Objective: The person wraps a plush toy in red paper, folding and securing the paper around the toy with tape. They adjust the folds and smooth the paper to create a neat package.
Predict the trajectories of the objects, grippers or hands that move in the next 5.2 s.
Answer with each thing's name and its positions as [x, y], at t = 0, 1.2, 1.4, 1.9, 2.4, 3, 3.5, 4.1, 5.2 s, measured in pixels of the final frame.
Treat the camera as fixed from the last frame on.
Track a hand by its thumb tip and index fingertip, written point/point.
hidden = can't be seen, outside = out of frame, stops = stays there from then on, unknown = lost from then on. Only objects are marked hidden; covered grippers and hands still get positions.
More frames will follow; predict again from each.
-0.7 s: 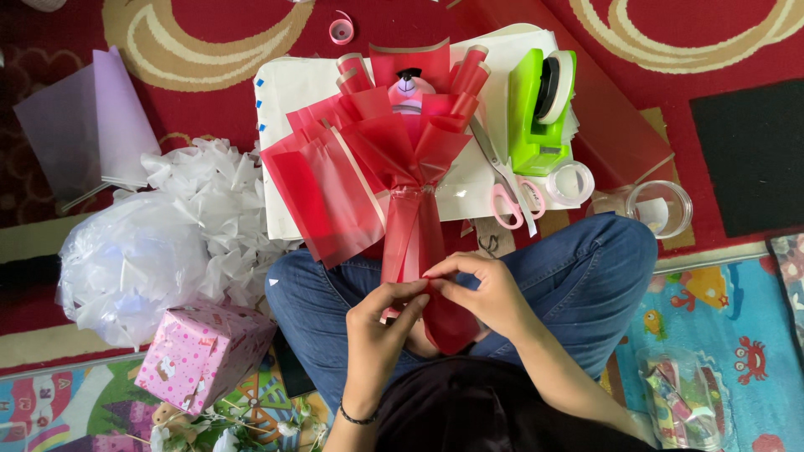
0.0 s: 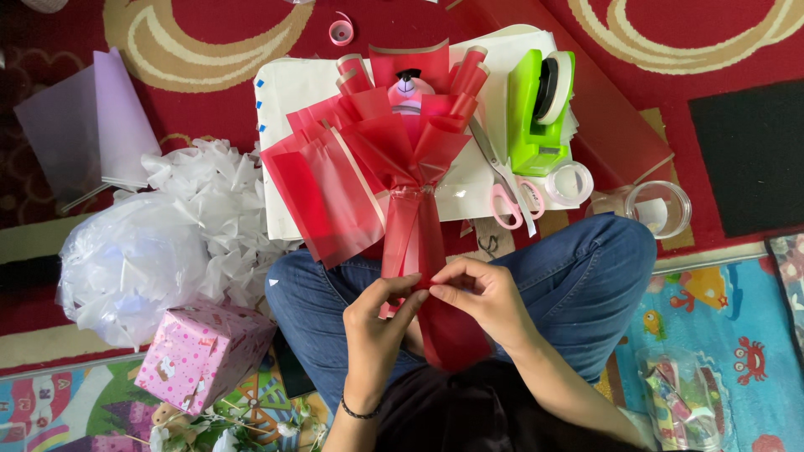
folded red wrapping paper piece: [451, 328] [430, 268] [430, 269] [421, 270] [423, 273] [435, 261] [431, 258] [434, 263] [442, 249]
left hand: [426, 295]/[419, 279] [349, 257]/[348, 263] [353, 256]/[352, 262] [350, 259]/[349, 264] [350, 261]/[348, 265] [377, 249]/[375, 242] [366, 249]/[365, 246] [378, 259]/[378, 252] [398, 226]/[394, 220]
right hand: [431, 290]/[432, 287] [509, 262]/[504, 221] [471, 291]/[495, 245] [450, 297]/[463, 261] [445, 292]/[449, 269] [477, 247]/[477, 251] [473, 266]/[476, 254] [477, 252]/[477, 252] [487, 254]/[489, 245]

